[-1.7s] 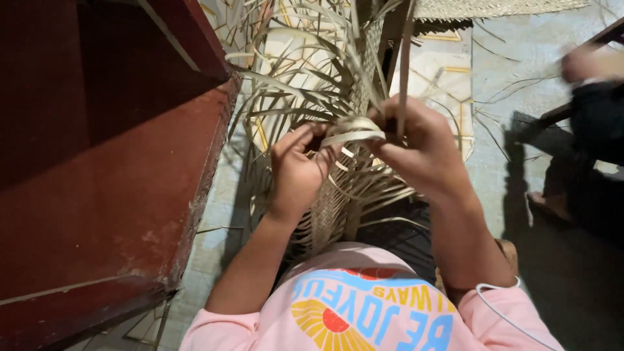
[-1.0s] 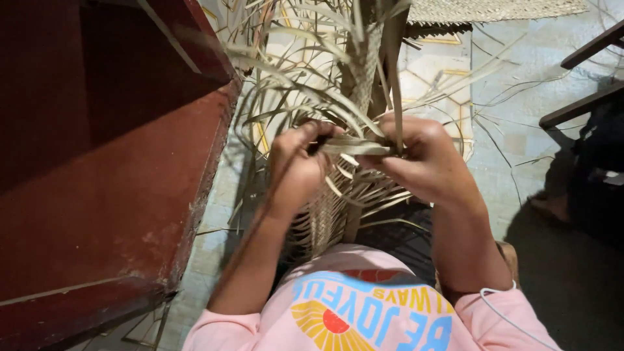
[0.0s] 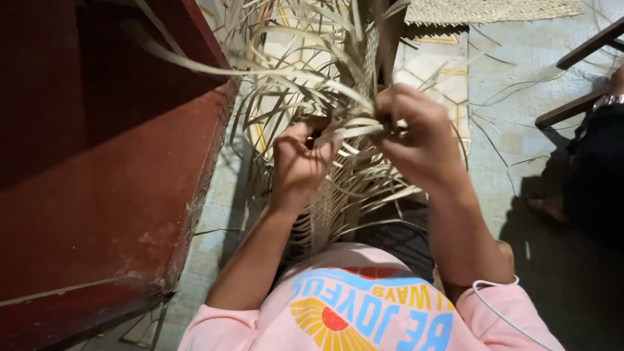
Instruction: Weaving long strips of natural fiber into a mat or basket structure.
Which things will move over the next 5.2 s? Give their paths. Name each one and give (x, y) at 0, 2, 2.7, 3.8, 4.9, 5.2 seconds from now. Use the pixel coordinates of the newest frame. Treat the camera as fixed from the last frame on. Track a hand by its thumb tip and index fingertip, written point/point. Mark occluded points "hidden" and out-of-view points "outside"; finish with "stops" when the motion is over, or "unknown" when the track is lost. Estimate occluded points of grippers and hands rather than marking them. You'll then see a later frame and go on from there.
partly woven palm fiber mat with loose strips: (343, 151) (360, 162) (344, 168) (341, 162) (331, 181) (331, 181)
left hand: (334, 141)/(334, 141) (393, 136)/(388, 152) (231, 3)/(210, 17) (359, 183)/(348, 162) (296, 223)/(321, 246) (333, 190)/(332, 201)

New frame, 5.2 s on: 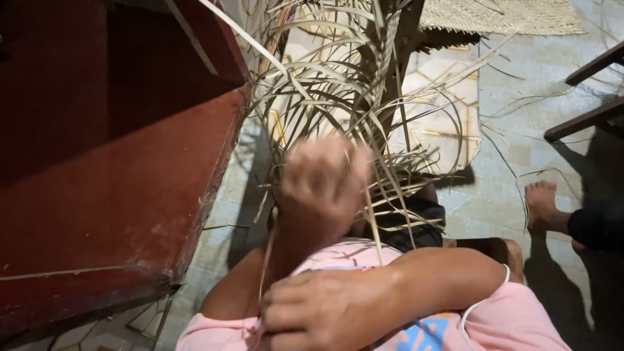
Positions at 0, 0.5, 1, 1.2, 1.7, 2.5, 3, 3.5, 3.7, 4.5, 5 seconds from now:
left hand: (355, 154)/(355, 162) (348, 136)/(339, 134) (333, 148)/(336, 141) (331, 138)/(335, 141) (341, 150)/(343, 150) (327, 154)/(324, 150) (331, 157)/(326, 152) (332, 159)/(330, 154) (339, 154)/(333, 148) (336, 165)/(350, 144) (353, 148)/(348, 145)
right hand: (279, 345)/(260, 338) (381, 135)/(371, 126) (356, 129)/(351, 103) (403, 64)/(430, 27) (364, 123)/(360, 139) (362, 119)/(361, 124) (387, 94)/(383, 85) (373, 96)/(376, 96) (372, 98)/(374, 91) (355, 136)/(355, 144) (401, 68)/(413, 72)

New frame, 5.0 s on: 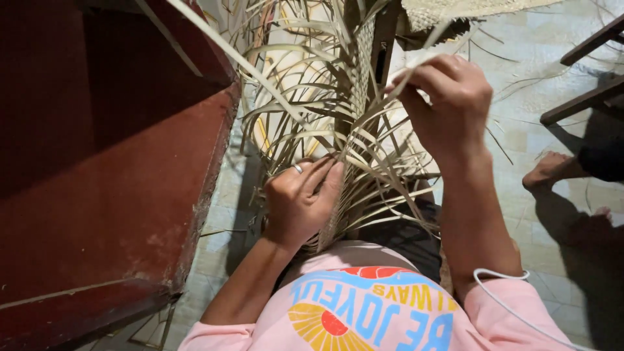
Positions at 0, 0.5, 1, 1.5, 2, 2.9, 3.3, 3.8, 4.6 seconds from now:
left hand: (338, 167)/(333, 162) (330, 159)/(326, 156) (324, 159)/(322, 162) (323, 154)/(322, 153) (324, 151)/(324, 147) (328, 154)/(327, 160) (330, 150)/(329, 155) (333, 156)/(329, 160) (329, 157)/(327, 165)
right hand: (386, 76)/(398, 80) (343, 147)/(344, 142) (344, 159)/(340, 146) (347, 167)/(344, 170) (353, 151)/(355, 145) (379, 119)/(376, 112) (361, 119)/(364, 112) (359, 111)/(360, 110) (375, 115)/(370, 102)

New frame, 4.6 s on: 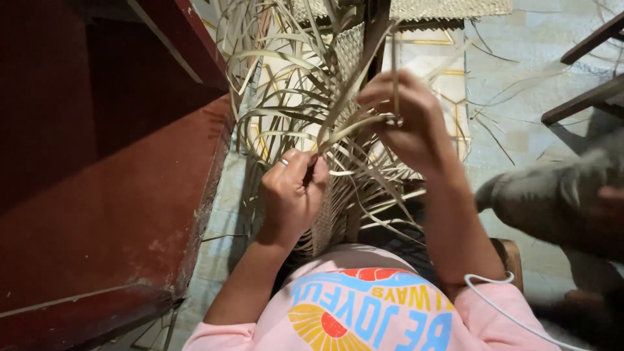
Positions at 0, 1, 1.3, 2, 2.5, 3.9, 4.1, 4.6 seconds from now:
left hand: (320, 162)/(319, 170) (323, 165)/(326, 164) (325, 160)/(326, 160) (323, 152)/(325, 150) (336, 151)/(334, 138) (336, 153)/(329, 147) (329, 150)/(327, 146) (335, 150)/(330, 145)
right hand: (364, 119)/(359, 106) (335, 151)/(332, 147) (341, 155)/(346, 158) (345, 165)/(352, 169) (368, 156)/(377, 146) (362, 153)/(362, 139) (351, 143)/(355, 126) (357, 168)/(368, 167)

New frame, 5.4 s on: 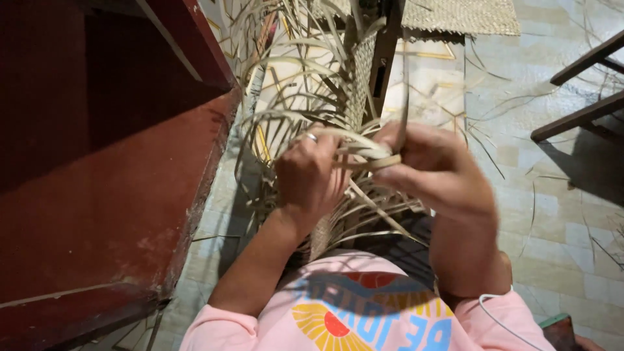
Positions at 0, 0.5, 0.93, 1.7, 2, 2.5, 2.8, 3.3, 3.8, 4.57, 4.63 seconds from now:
partly woven palm fiber mat with loose strips: (346, 156) (342, 154) (342, 155) (361, 164) (388, 169) (382, 164) (385, 164) (403, 160) (401, 155) (392, 157) (392, 158)
left hand: (348, 149)/(337, 144) (328, 145)/(324, 135) (339, 148)/(340, 142) (381, 140)/(369, 153) (379, 167)/(388, 163) outside/(300, 7) (229, 47)/(253, 59) (383, 185)/(386, 176) (343, 153)/(354, 154) (366, 151)/(352, 159) (373, 151)/(359, 160)
right hand: (375, 167)/(373, 156) (351, 142)/(344, 124) (379, 142)/(367, 115) (475, 256)/(449, 242) (420, 187)/(421, 174) (421, 170)/(415, 138) (493, 154)/(506, 131) (526, 205)/(538, 209) (447, 168)/(447, 161) (428, 142)/(424, 142) (428, 142)/(425, 142)

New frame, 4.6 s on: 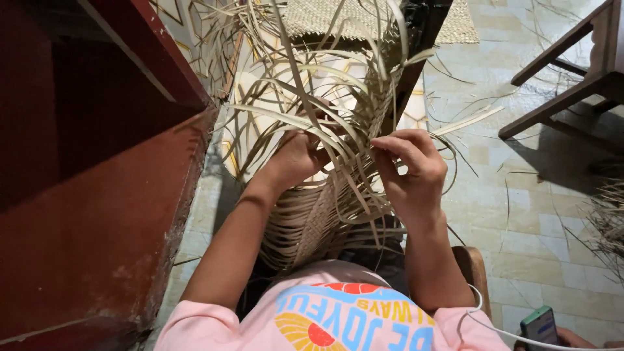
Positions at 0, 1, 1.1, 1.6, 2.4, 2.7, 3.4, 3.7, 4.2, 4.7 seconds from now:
partly woven palm fiber mat with loose strips: (351, 161) (342, 162) (344, 164) (346, 169) (338, 164) (338, 160) (341, 157) (341, 157) (335, 160) (337, 162)
left hand: (336, 156)/(324, 165) (358, 255)/(353, 257) (364, 214)/(373, 196) (388, 228)/(402, 206) (302, 167)/(304, 152) (297, 174)/(302, 167) (286, 176)/(298, 164) (284, 184)/(297, 177) (276, 199)/(278, 190) (297, 184)/(298, 177)
right hand: (377, 142)/(372, 142) (353, 139)/(367, 147) (360, 143)/(368, 148) outside/(255, 346) (378, 128)/(374, 119) (376, 116)/(374, 108) (376, 76)/(388, 72) stops

